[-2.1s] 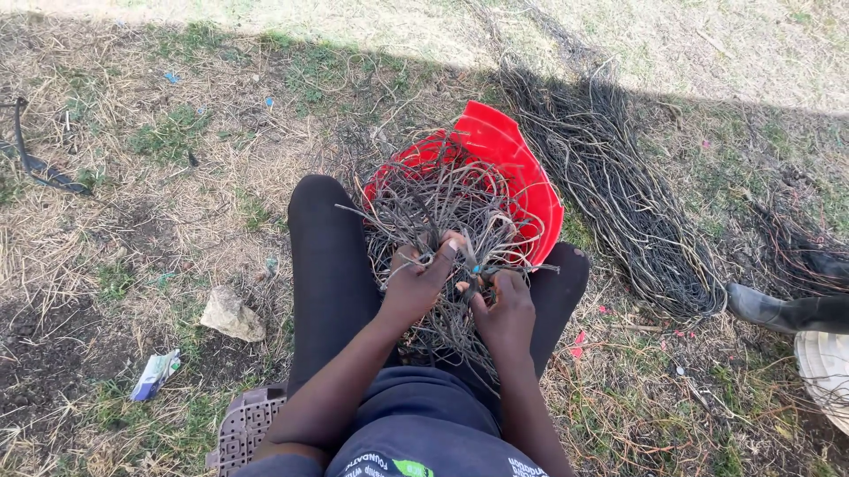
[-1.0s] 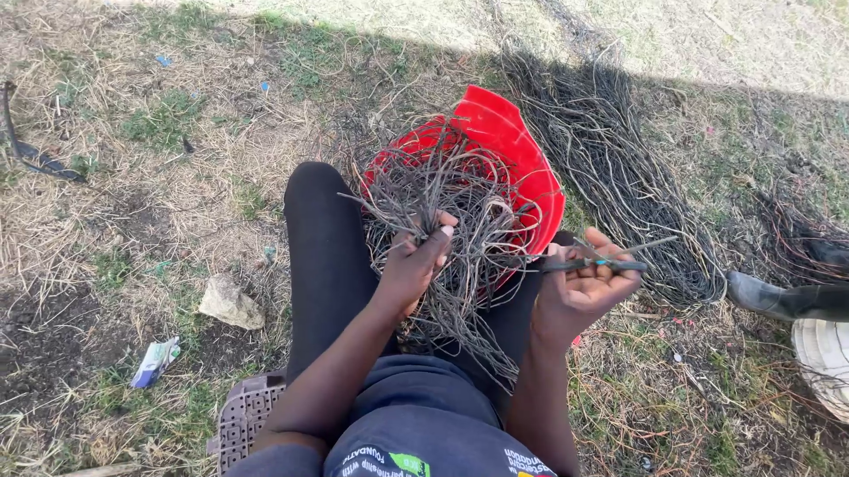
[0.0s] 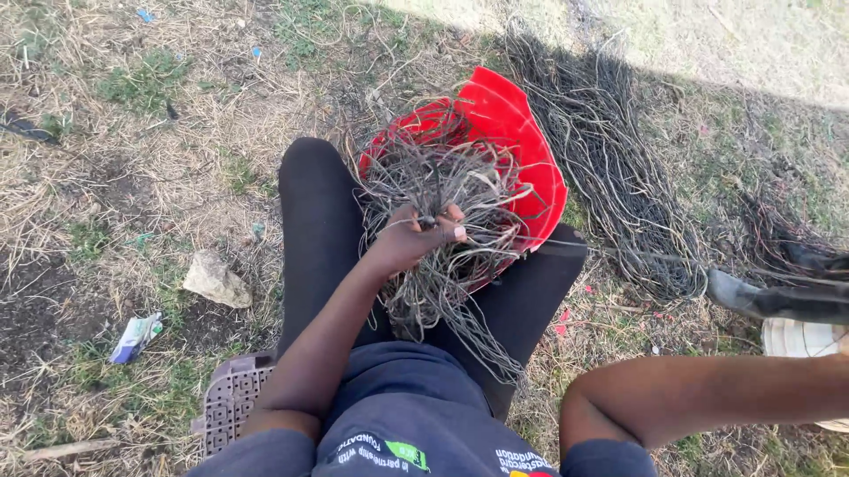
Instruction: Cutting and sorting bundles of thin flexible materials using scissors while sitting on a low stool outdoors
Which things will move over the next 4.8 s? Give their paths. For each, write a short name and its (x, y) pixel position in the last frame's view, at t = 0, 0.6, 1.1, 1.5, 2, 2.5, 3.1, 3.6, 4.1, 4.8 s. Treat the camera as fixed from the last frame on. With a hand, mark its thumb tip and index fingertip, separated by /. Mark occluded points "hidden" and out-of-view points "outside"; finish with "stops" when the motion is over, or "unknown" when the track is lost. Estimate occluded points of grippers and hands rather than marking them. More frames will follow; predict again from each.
black-handled scissors with blue pivot: (590, 235) (578, 220) (628, 214) (608, 226) (567, 245) (536, 263) (586, 269) (480, 222) (503, 234) (772, 290)
bundle of thin grey strands: (435, 272) (477, 258) (468, 260) (456, 244) (424, 231) (424, 235) (404, 240) (444, 256) (444, 257) (377, 255)
left hand: (462, 222)/(459, 213) (525, 204)/(519, 183) (469, 199)/(495, 174) (434, 168)/(459, 167) (405, 151)/(420, 136) (373, 145)/(396, 153) (353, 141)/(376, 139) (427, 194)/(444, 189) (420, 190)/(429, 184) (298, 154)/(303, 140)
right hand: (837, 281)/outside (532, 224)/(572, 203) (571, 211)/(605, 208) (560, 225)/(594, 221) (529, 258)/(557, 246) (513, 280)/(534, 272) (543, 273)/(563, 270) (453, 245)/(479, 221) (462, 243)/(457, 220) (698, 257)/(731, 257)

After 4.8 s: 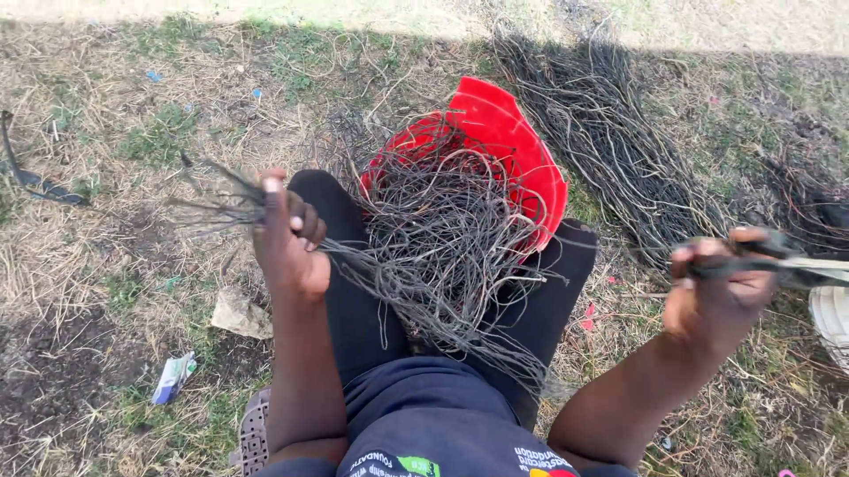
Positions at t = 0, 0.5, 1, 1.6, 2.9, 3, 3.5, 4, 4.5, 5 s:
black-handled scissors with blue pivot: (776, 266) (614, 207) (821, 288) (647, 190) (532, 224) (542, 225) (541, 236) (567, 246) (568, 260) (472, 262)
bundle of thin grey strands: (371, 276) (426, 303) (362, 289) (423, 290) (457, 301) (453, 303) (416, 295) (454, 306) (446, 304) (441, 308)
left hand: (284, 189)/(289, 175) (406, 245)/(420, 236) (283, 179)/(287, 161) (405, 201)/(407, 207) (458, 240)/(465, 227) (466, 241)/(465, 228) (401, 200)/(417, 212) (470, 230)/(481, 241) (452, 228)/(465, 236) (450, 234)/(439, 254)
right hand: (695, 240)/(730, 236) (560, 237)/(578, 218) (802, 277)/(833, 273) (576, 228)/(585, 203) (495, 249)/(524, 218) (500, 246)/(531, 218) (521, 262)/(548, 239) (499, 250)/(543, 229) (515, 259)/(553, 242) (452, 287)/(477, 284)

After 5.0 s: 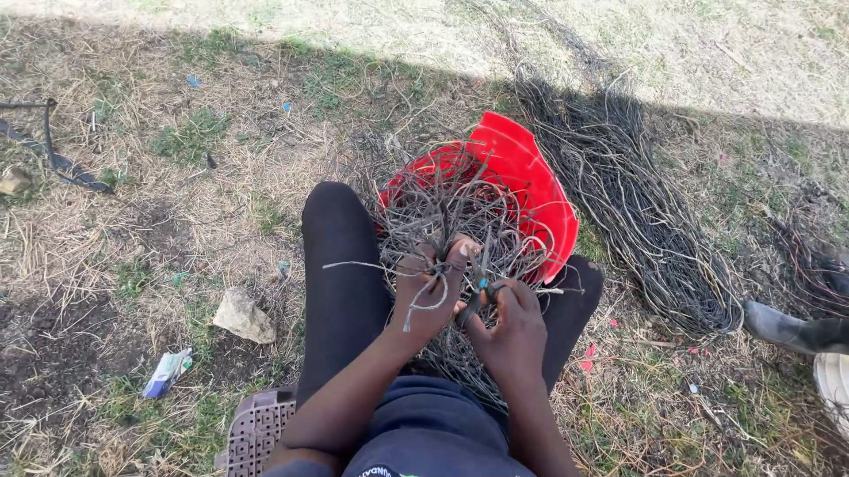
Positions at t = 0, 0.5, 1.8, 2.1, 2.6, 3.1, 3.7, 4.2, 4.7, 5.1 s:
left hand: (466, 254)/(453, 272) (486, 279)/(470, 248) (460, 256)/(461, 252) (466, 259)/(461, 249) (476, 263)/(464, 244) (480, 257)/(457, 233) (479, 256)/(459, 235) (479, 255)/(462, 237) (479, 251)/(464, 235) (471, 272)/(471, 250)
right hand: (462, 307)/(486, 306) (469, 305)/(489, 306) (476, 305)/(489, 306) (476, 300)/(494, 308) (463, 306)/(489, 305) (474, 302)/(492, 310) (469, 304)/(489, 310) (478, 301)/(491, 302) (465, 297)/(491, 298) (473, 303)/(491, 302)

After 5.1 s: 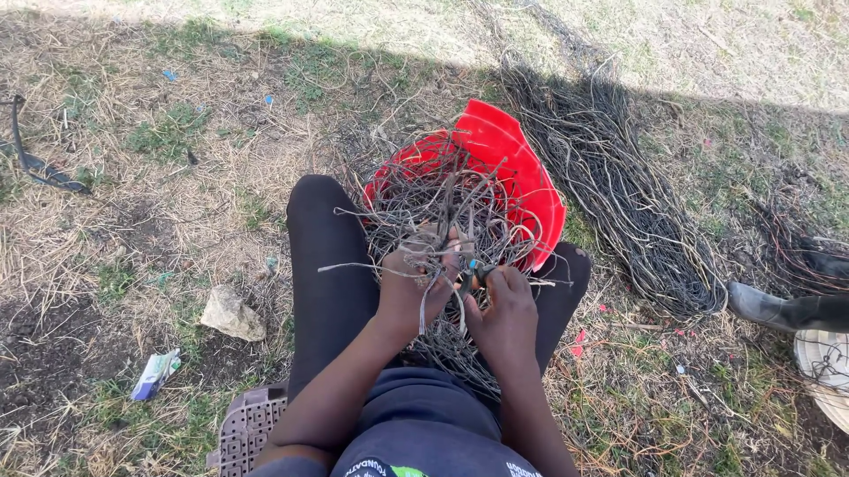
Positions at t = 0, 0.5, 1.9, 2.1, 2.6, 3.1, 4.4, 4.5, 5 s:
black-handled scissors with blue pivot: (474, 264) (543, 254) (616, 244) (714, 251) (790, 299) (826, 377) hidden hidden (633, 270)
bundle of thin grey strands: (444, 315) (454, 309) (388, 301) (350, 298) (358, 292) (402, 294) (513, 213) (463, 267) (404, 304)
left hand: (461, 263)/(461, 241) (464, 258)/(467, 251) (351, 208)/(353, 203) (293, 192)/(307, 195) (306, 192)/(320, 193) (360, 166)/(383, 179) (313, 38)/(288, 66) (372, 92)/(377, 121) (353, 206)/(367, 232)
right hand: (465, 294)/(483, 292) (490, 260)/(529, 247) (568, 265)/(596, 243) (644, 254)/(676, 245) (721, 290)/(747, 294) (787, 349)/(836, 365) (807, 441)/(827, 415) (802, 441)/(822, 420) (602, 295)/(632, 272)

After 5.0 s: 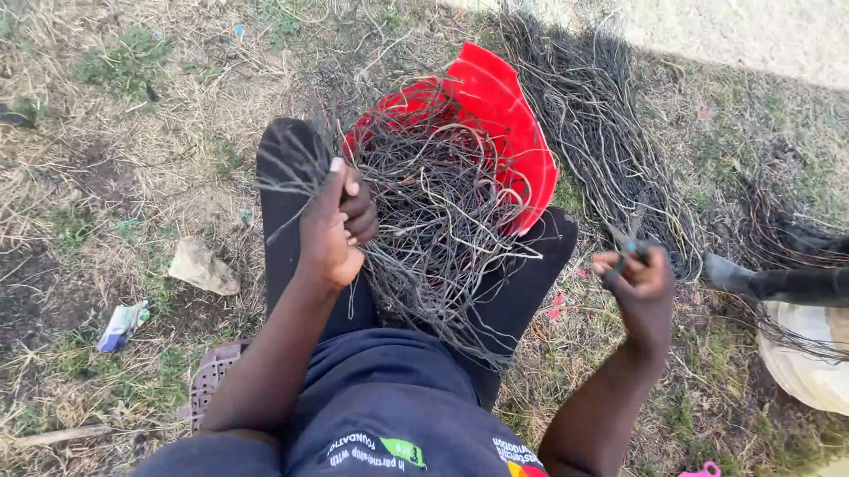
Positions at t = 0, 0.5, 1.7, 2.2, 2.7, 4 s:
black-handled scissors with blue pivot: (630, 246) (401, 164) (397, 184) (474, 180) (506, 192) (449, 239)
bundle of thin grey strands: (391, 272) (396, 282) (397, 286) (425, 262) (412, 274) (411, 278)
left hand: (339, 161)/(353, 192) (344, 196)/(358, 220) (360, 205)/(375, 228) (432, 186)/(433, 202) (414, 201)/(410, 189) (419, 203)/(421, 205)
right hand: (595, 271)/(629, 249) (410, 188)/(420, 171) (402, 208)/(409, 192) (439, 199)/(467, 185) (473, 209)/(503, 195) (435, 270)/(461, 269)

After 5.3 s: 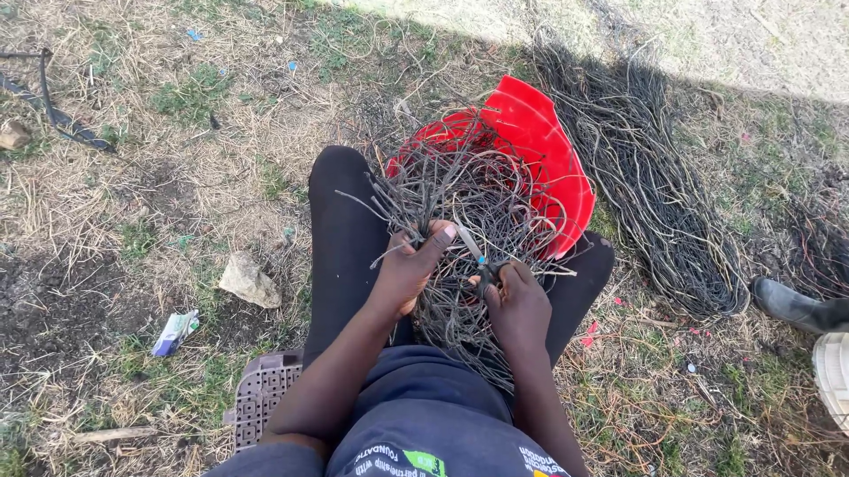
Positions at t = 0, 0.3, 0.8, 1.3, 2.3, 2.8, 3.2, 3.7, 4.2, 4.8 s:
black-handled scissors with blue pivot: (482, 261) (486, 262) (479, 267) (471, 263) (513, 249) (493, 250) (512, 245) (826, 260) (494, 215) outside
bundle of thin grey strands: (440, 294) (443, 297) (453, 305) (450, 303) (457, 306) (460, 306) (460, 302) (410, 285) (458, 289) (424, 277)
left hand: (453, 228)/(449, 232) (455, 238)/(453, 243) (462, 240)/(461, 230) (450, 237)/(447, 228) (467, 250)/(468, 247) (475, 251)/(469, 246) (470, 246)/(467, 243) (396, 205)/(401, 207) (484, 222)/(481, 229) (424, 179)/(419, 184)
right hand: (486, 286)/(498, 279) (492, 284)/(506, 280) (473, 292)/(491, 289) (474, 294)/(486, 292) (475, 260)/(513, 252) (478, 261)/(513, 250) (477, 266)/(510, 241) (803, 230)/outside (488, 240)/(511, 218) (821, 234)/outside

